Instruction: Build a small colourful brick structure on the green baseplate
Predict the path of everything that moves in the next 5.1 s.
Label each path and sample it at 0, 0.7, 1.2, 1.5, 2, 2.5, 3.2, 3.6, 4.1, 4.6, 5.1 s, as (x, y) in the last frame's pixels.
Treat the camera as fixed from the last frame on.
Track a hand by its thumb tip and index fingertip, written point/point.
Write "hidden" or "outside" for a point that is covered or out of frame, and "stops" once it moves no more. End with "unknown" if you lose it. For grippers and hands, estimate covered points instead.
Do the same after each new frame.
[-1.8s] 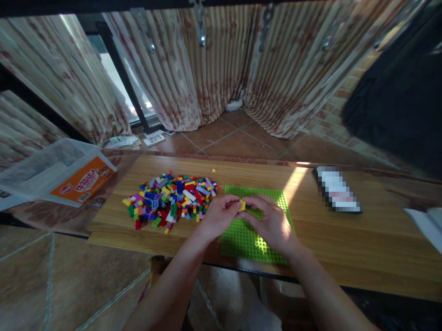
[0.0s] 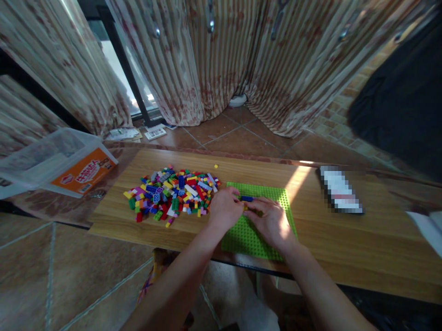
left hand: (239, 203)/(239, 195) (241, 203)/(241, 198) (246, 205)/(240, 198) (246, 206)/(240, 202) (246, 201)/(241, 201) (246, 202)/(241, 203) (237, 191)/(237, 197) (155, 186)/(162, 178) (158, 194)/(162, 188) (167, 182)/(169, 179) (240, 203)/(239, 202)
right hand: (245, 211)/(242, 208) (264, 200)/(260, 200) (268, 197)/(262, 197) (259, 199)/(255, 199) (255, 198)/(252, 198) (254, 200)/(253, 199) (253, 204)/(252, 202) (249, 205)/(246, 202) (247, 204)/(244, 202) (251, 201)/(247, 199) (240, 210)/(238, 199)

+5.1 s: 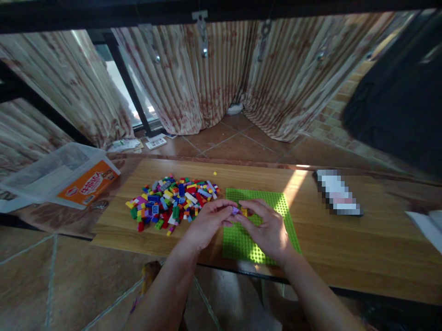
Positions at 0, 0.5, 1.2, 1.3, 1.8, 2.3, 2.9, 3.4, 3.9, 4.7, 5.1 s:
small lilac brick: (235, 211) (257, 206) (249, 215) (243, 216) (215, 222) stops
dark green brick: hidden hidden hidden hidden hidden (176, 210) (200, 209) (211, 207) (220, 208) (192, 193) (187, 192)
small red brick: hidden hidden hidden hidden hidden hidden hidden (215, 214) (223, 215) (204, 227) hidden
left hand: (238, 209)/(238, 208) (233, 207)/(236, 207) (228, 201)/(231, 200) (214, 191)/(216, 189) (179, 195)/(178, 196) (177, 219)/(179, 209) (203, 216)/(202, 208) (214, 219)/(216, 209) (220, 219)/(224, 208) (198, 203)/(194, 192) (191, 201)/(190, 189)
right hand: (239, 216)/(237, 206) (258, 210)/(256, 206) (249, 219)/(247, 218) (244, 218)/(242, 217) (215, 224)/(213, 223) (215, 222)/(212, 222) (218, 223)/(213, 221) (222, 219)/(218, 218) (223, 217)/(219, 211) (206, 232)/(201, 229) (189, 260)/(187, 261)

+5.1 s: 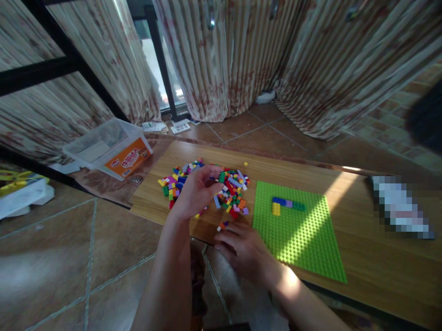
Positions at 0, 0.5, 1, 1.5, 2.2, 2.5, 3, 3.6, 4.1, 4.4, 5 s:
dark green brick: (222, 177) (244, 191) (273, 217) stops
left hand: (225, 186)/(225, 174) (246, 200)/(248, 188) (275, 226)/(279, 216) (276, 226)/(276, 215) (276, 227)/(277, 207) (273, 217)/(277, 209) (276, 218)/(272, 218) (275, 218)/(270, 219) (280, 219)/(270, 219) (278, 220)/(269, 221) (276, 222)/(270, 223)
right hand: (217, 242)/(215, 243) (258, 213)/(246, 208) (312, 202)/(303, 196) (293, 212)/(286, 216) (282, 217)/(278, 222) (282, 216)/(278, 222) (281, 216)/(278, 221) (281, 216)/(281, 225) stops

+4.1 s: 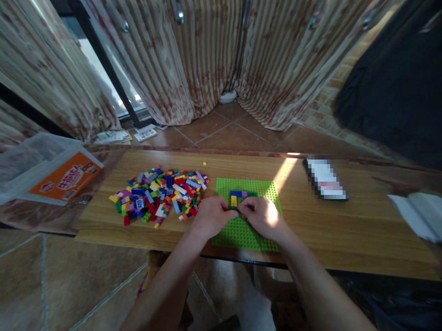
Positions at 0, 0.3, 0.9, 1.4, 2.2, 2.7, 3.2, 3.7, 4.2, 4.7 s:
left hand: (237, 213)/(229, 214) (236, 214)/(229, 216) (235, 216)/(230, 218) (233, 211)/(232, 217) (229, 195)/(231, 201) (226, 191)/(230, 189) (226, 195)/(231, 194) (228, 204)/(232, 197) (226, 205)/(231, 199) (227, 207)/(231, 202)
right hand: (240, 207)/(242, 217) (240, 207)/(242, 217) (240, 207)/(240, 217) (239, 206)/(238, 214) (259, 186)/(258, 192) (235, 202)/(228, 204) (238, 202)/(228, 202) (240, 205)/(233, 203) stops

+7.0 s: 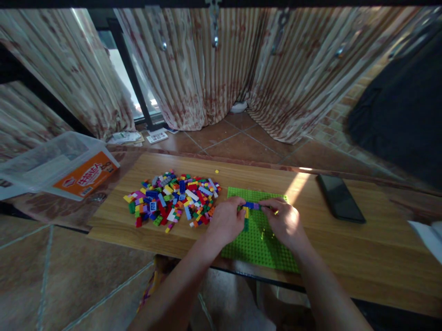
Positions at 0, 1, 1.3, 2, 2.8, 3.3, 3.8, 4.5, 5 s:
dark blue brick: hidden hidden hidden hidden (234, 207) (244, 203) (249, 202) (270, 197) (296, 204)
grey brick: hidden hidden hidden hidden hidden hidden hidden (167, 177) (249, 202)
left hand: (243, 211)/(246, 205) (215, 189)/(219, 183) (182, 189)/(182, 179) (183, 188)/(186, 183) (227, 197)/(228, 188) (164, 184)/(165, 181) (161, 182)/(164, 183) (168, 175)/(170, 172) (251, 205)/(251, 199)
right hand: (265, 206)/(258, 206) (263, 206)/(258, 206) (267, 202)/(265, 203) (267, 203)/(265, 204) (232, 213)/(230, 199) (242, 209)/(241, 199) (247, 207)/(245, 197) (267, 203)/(268, 193) (299, 198)/(292, 191)

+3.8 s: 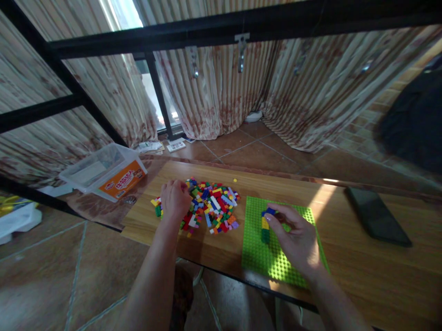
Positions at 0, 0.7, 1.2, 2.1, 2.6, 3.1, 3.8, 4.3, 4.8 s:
dark blue brick: (271, 211) (293, 208) (324, 217) (306, 235) (310, 231) (312, 230) (309, 226) (308, 225) (306, 225)
grey brick: hidden (190, 183) (270, 212) (293, 228) (291, 226) stops
left hand: (184, 188)/(186, 189) (192, 181)/(192, 179) (273, 215)/(272, 209) (281, 219)/(282, 217) (282, 227)/(287, 218) (286, 231)/(288, 216) (289, 233)/(287, 229) stops
right hand: (269, 216)/(267, 206) (291, 214)/(291, 204) (327, 211)/(318, 203) (294, 237)/(289, 225) (297, 233)/(290, 219) (298, 227)/(293, 218) (290, 222)/(293, 226) stops

